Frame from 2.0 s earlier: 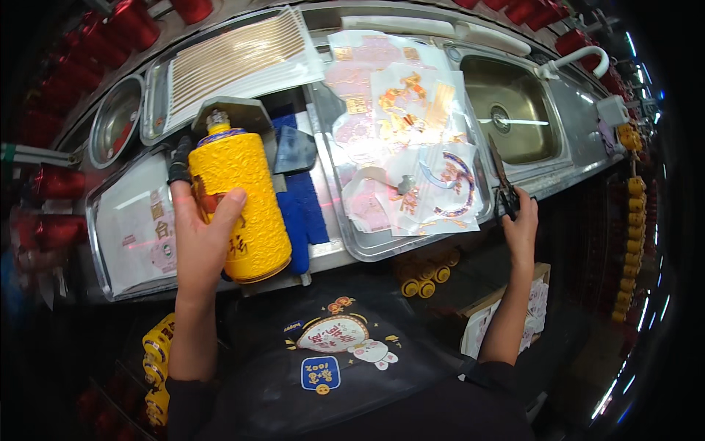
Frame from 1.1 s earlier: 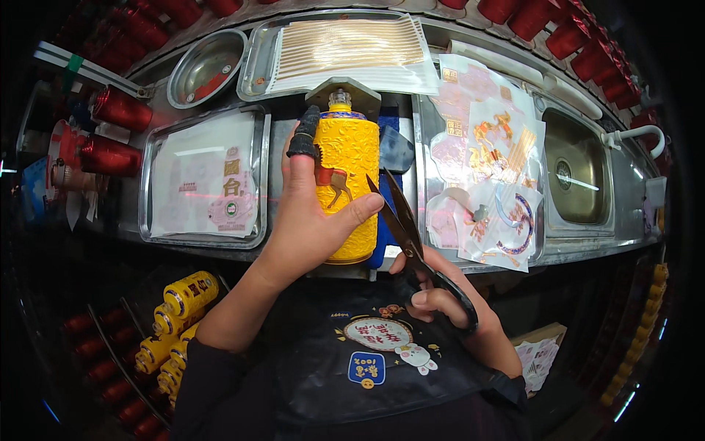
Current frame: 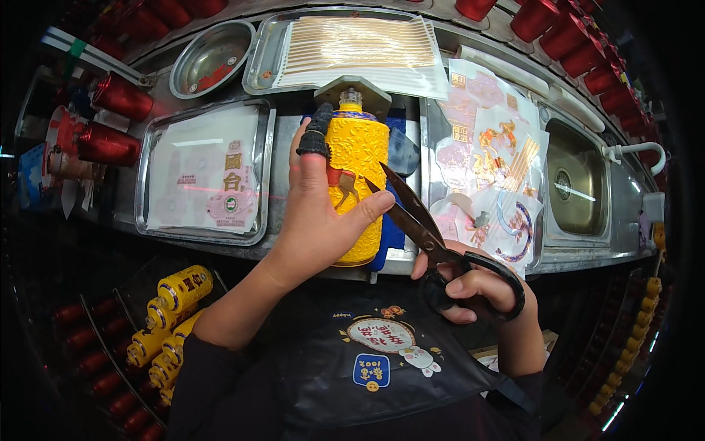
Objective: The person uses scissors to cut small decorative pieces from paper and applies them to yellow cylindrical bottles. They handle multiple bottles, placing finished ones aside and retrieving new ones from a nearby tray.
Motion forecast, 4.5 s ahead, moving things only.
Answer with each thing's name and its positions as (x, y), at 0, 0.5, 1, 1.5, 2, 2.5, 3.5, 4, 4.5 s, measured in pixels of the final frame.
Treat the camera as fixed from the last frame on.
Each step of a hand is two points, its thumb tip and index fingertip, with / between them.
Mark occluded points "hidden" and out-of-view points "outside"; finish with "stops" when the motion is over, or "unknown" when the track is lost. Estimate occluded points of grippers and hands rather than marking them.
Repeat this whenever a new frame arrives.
right hand: (456, 291)/(421, 275) (462, 288)/(427, 274) (459, 289)/(427, 277) (463, 285)/(432, 270) (446, 284)/(426, 257) (454, 286)/(430, 262) (449, 289)/(432, 268) (454, 286)/(431, 265) (454, 282)/(434, 263)

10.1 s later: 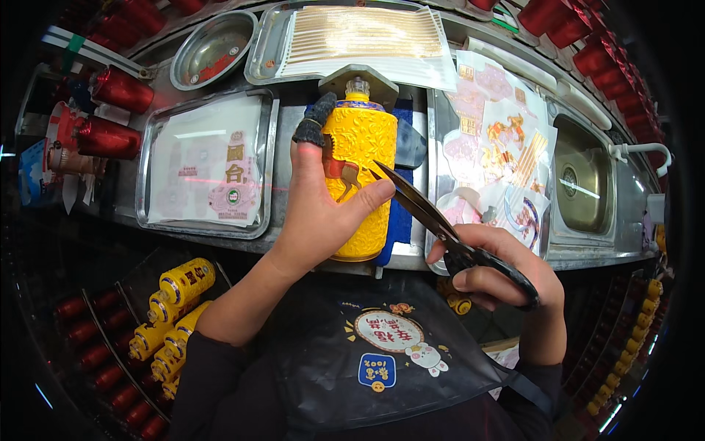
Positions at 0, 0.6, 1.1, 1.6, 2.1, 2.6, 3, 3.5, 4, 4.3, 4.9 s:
black-handled scissors: (451, 238) (466, 243) (426, 262) (426, 259) (436, 252) (440, 246) (441, 245) (441, 249) (438, 253) (451, 228) (450, 226)
left hand: (377, 186)/(337, 142) (314, 141)/(322, 120) (353, 179)/(329, 111) (370, 189)/(336, 115) (373, 192)/(333, 120) (376, 190)/(341, 130) (383, 186)/(342, 125) (383, 188)/(337, 122) (384, 191)/(337, 120) (381, 196)/(337, 126) (386, 193)/(335, 126)
right hand: (461, 284)/(440, 265) (464, 284)/(446, 260) (423, 301)/(407, 280) (425, 299)/(407, 278) (443, 297)/(416, 274) (444, 290)/(425, 268) (446, 289)/(424, 264) (443, 288)/(426, 268) (435, 293)/(430, 258) (463, 268)/(463, 217) (461, 256)/(463, 209)

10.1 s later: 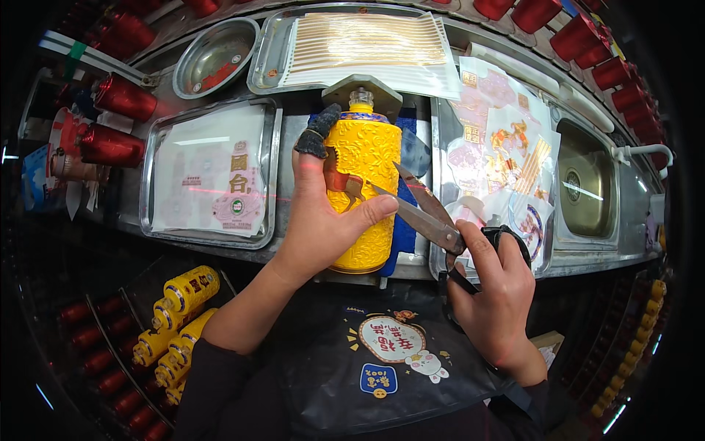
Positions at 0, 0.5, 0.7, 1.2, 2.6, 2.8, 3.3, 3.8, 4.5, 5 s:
left hand: (393, 202)/(341, 142) (391, 200)/(341, 151) (392, 200)/(343, 149) (395, 201)/(345, 156) (393, 201)/(345, 145) (391, 201)/(344, 150) (391, 199)/(342, 151) (383, 199)/(338, 146) (391, 200)/(342, 149) (390, 199)/(343, 152)

